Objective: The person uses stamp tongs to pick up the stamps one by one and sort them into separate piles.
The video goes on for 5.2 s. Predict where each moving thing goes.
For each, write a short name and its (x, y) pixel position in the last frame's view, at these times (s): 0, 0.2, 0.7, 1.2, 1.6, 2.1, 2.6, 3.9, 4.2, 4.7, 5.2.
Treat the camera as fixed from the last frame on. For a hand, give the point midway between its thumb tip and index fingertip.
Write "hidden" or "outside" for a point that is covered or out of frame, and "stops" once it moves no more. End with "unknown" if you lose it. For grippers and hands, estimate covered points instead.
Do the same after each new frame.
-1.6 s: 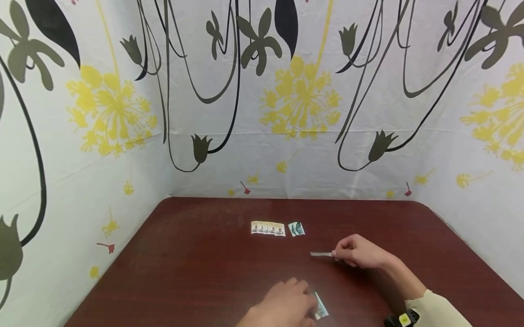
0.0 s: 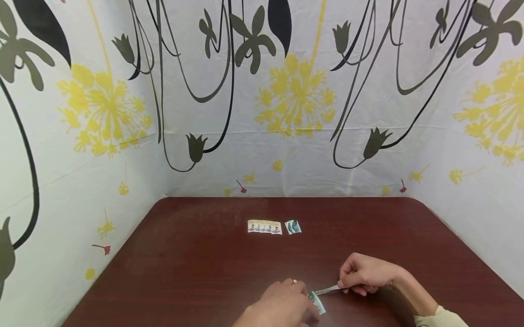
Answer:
metal stamp tongs: (328, 290) (329, 291) (331, 294) (332, 290) (333, 287) (333, 275) (332, 259) (332, 243) (330, 240) (326, 233) (324, 230)
teal postage stamp: (317, 303) (317, 303) (317, 302) (316, 299) (317, 296) (317, 280) (314, 258) (317, 242) (315, 239) (312, 232) (310, 227)
gray white-bordered postage stamp: hidden hidden hidden (300, 293) (298, 289) (298, 292) (297, 295) (303, 298) (303, 303) stops
gray white-bordered postage stamp: hidden hidden hidden hidden (293, 305) (292, 309) (291, 312) (293, 314) (295, 316) hidden hidden
left hand: (319, 326) (319, 326) (319, 325) (307, 298) (298, 300) (296, 301) (300, 298) (305, 301) (306, 305) stops
right hand: (351, 290) (351, 291) (349, 294) (351, 291) (352, 288) (353, 278) (349, 264) (347, 249) (344, 246) (338, 240) (335, 236)

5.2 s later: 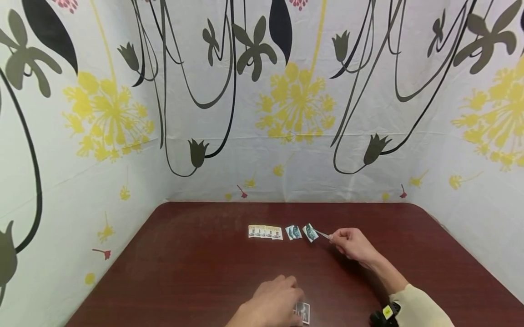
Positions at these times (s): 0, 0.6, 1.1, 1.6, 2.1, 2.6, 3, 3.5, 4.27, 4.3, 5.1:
metal stamp tongs: (325, 235) (317, 234) (313, 231) (315, 234) (316, 236) (316, 242) (315, 253) (316, 275) (316, 292) (317, 292) (319, 300)
teal postage stamp: (310, 233) (303, 230) stops
right hand: (336, 242) (326, 238) (322, 236) (323, 238) (328, 242) (327, 248) (327, 259) (332, 281) (335, 295) (335, 296) (341, 305)

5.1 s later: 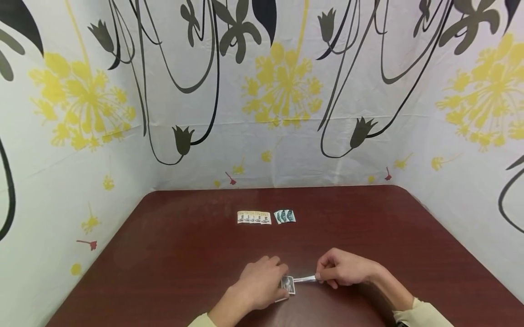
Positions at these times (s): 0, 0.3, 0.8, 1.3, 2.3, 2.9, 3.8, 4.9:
metal stamp tongs: (305, 279) (306, 281) (306, 282) (308, 281) (318, 263) (328, 249) (332, 237) (334, 227)
gray white-bordered postage stamp: (288, 285) (288, 285) (289, 286) (291, 285) (301, 266) (311, 250) (315, 235) (316, 226)
right hand: (326, 283) (325, 284) (324, 284) (326, 282) (336, 266) (342, 253) (345, 239) (346, 229)

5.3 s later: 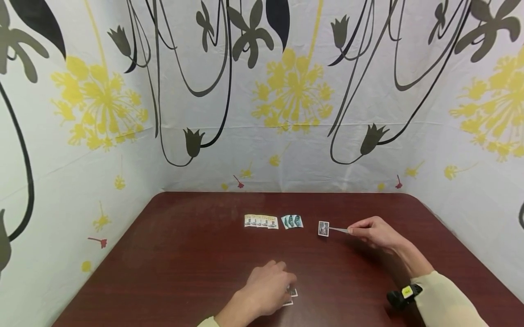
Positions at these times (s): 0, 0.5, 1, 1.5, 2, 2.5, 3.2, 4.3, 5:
metal stamp tongs: (341, 230) (338, 225) (334, 223) (333, 222) (332, 222) (331, 221) (335, 225) (320, 252) (310, 278)
right hand: (353, 232) (350, 226) (346, 225) (344, 223) (343, 223) (343, 222) (347, 229) (337, 259) (331, 282)

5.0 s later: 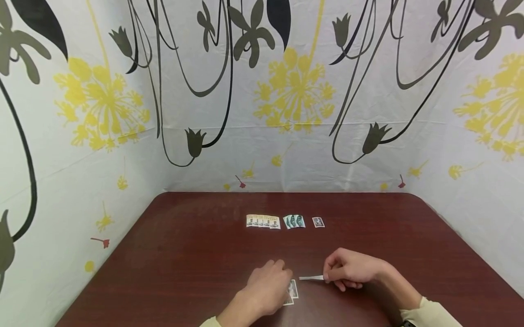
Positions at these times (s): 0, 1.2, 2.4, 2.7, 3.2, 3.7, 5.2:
metal stamp tongs: (313, 278) (310, 285) (319, 270) (321, 267) (323, 264) (326, 259) (335, 251)
gray white-bordered postage stamp: (292, 290) (293, 289) (301, 273) (303, 269) (304, 265) (307, 259) (318, 253)
gray white-bordered postage stamp: (288, 301) (289, 301) (293, 287) (294, 288) (295, 288) (295, 289) (299, 295)
left hand: (293, 290) (293, 290) (293, 293) (293, 293) (296, 291) (297, 289) (303, 301)
right hand: (333, 283) (327, 288) (335, 274) (337, 270) (338, 266) (341, 263) (349, 254)

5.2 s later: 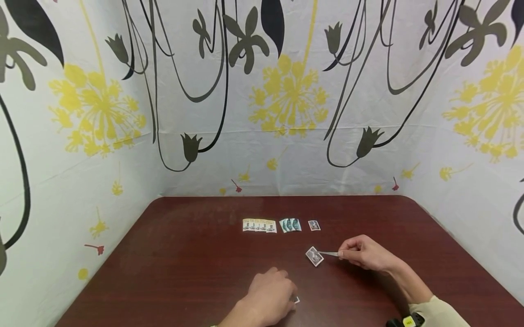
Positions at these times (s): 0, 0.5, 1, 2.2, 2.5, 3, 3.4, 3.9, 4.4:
metal stamp tongs: (331, 253) (334, 246) (337, 240) (335, 228) (334, 227) (333, 227) (335, 228) (335, 231) (330, 235)
gray white-bordered postage stamp: (314, 256) (318, 246) (321, 238) (320, 225) stops
right hand: (344, 257) (347, 252) (350, 244) (344, 232) (343, 231) (343, 232) (347, 233) (347, 236) (341, 239)

